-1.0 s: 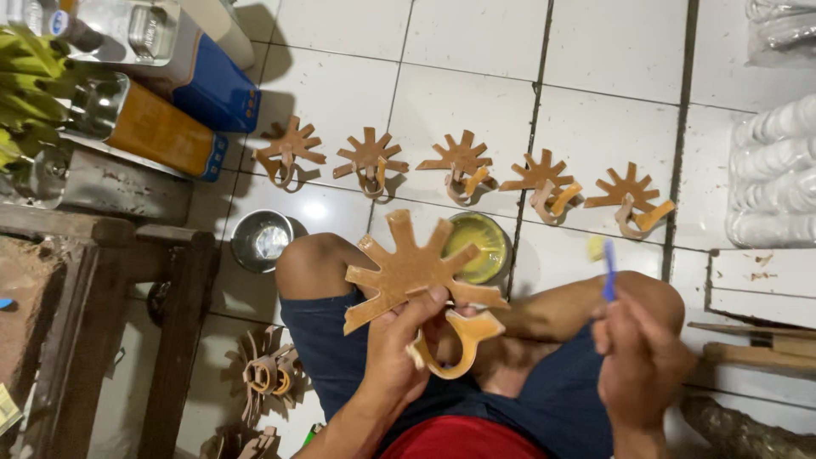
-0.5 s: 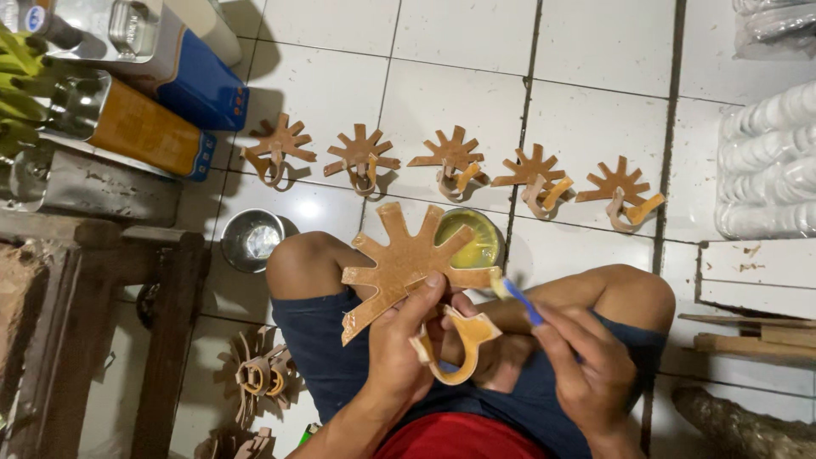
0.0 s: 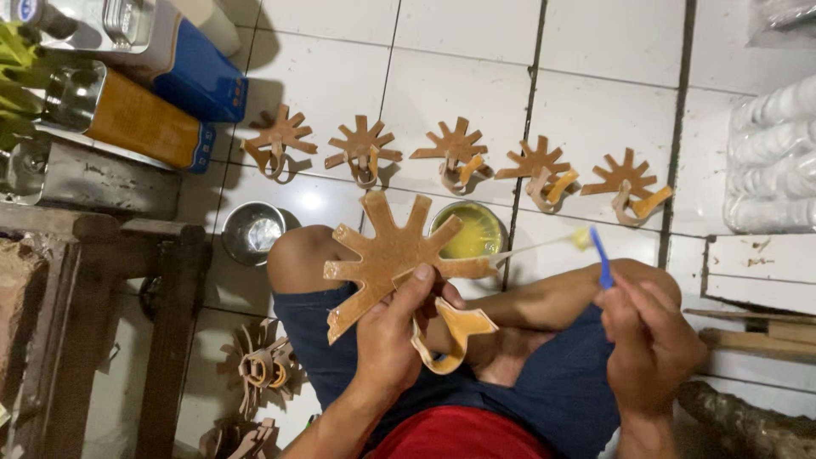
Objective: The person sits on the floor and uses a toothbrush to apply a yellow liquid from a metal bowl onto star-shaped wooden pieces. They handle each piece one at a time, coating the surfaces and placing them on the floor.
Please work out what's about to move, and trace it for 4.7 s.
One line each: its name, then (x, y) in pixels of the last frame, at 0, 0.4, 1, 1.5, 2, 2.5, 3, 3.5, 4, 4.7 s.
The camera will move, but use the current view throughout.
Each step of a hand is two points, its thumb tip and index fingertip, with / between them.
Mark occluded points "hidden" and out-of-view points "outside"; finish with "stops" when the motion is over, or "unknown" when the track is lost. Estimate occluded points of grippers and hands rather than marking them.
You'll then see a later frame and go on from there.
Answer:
blue toothbrush: (602, 261) (616, 244) (509, 290) (588, 269) (509, 301) (568, 251) (652, 258) (614, 274) (602, 278) (608, 271)
brown star-shaped piece with loop: (399, 261) (396, 261) (405, 264) (407, 283) (380, 282) (388, 264) (543, 168) (609, 100) (617, 106) (620, 110)
left hand: (421, 271)/(445, 285) (419, 272)/(449, 283) (417, 282)/(441, 298) (448, 302)/(445, 286) (447, 298)/(440, 299) (429, 281)/(430, 275) (516, 181)/(535, 183) (592, 131)/(590, 141) (612, 129)/(612, 138) (616, 129)/(613, 144)
right hand: (612, 290)/(598, 278) (626, 279)/(618, 258) (528, 314)/(528, 289) (600, 299)/(590, 281) (535, 324)/(533, 298) (585, 279)/(580, 260) (651, 284)/(653, 276) (615, 295)/(616, 287) (605, 301)/(606, 290) (610, 295)/(614, 284)

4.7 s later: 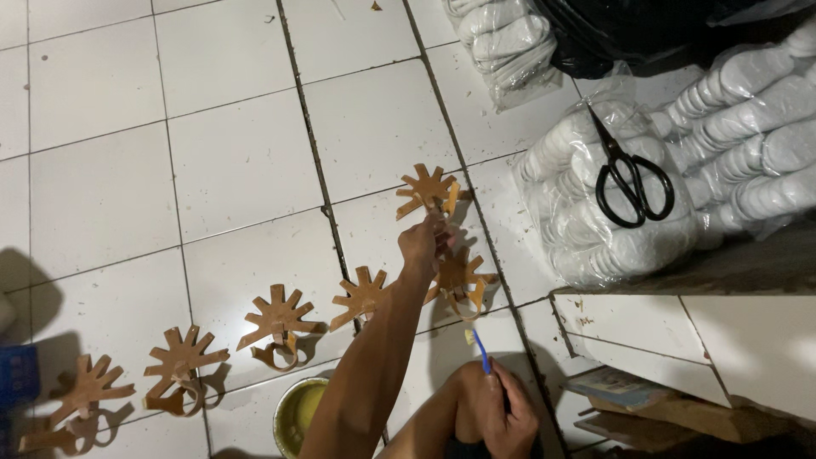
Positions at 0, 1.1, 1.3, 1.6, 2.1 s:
blue toothbrush: (482, 352) (369, 336) (404, 322) (369, 376) (297, 431)
brown star-shaped piece with loop: (430, 193) hidden hidden hidden (248, 356)
left hand: (434, 210)/(442, 219) outside outside outside outside
right hand: (492, 377)/(493, 363) (383, 354)/(379, 343) (416, 337)/(411, 327) (374, 387)/(370, 374) outside

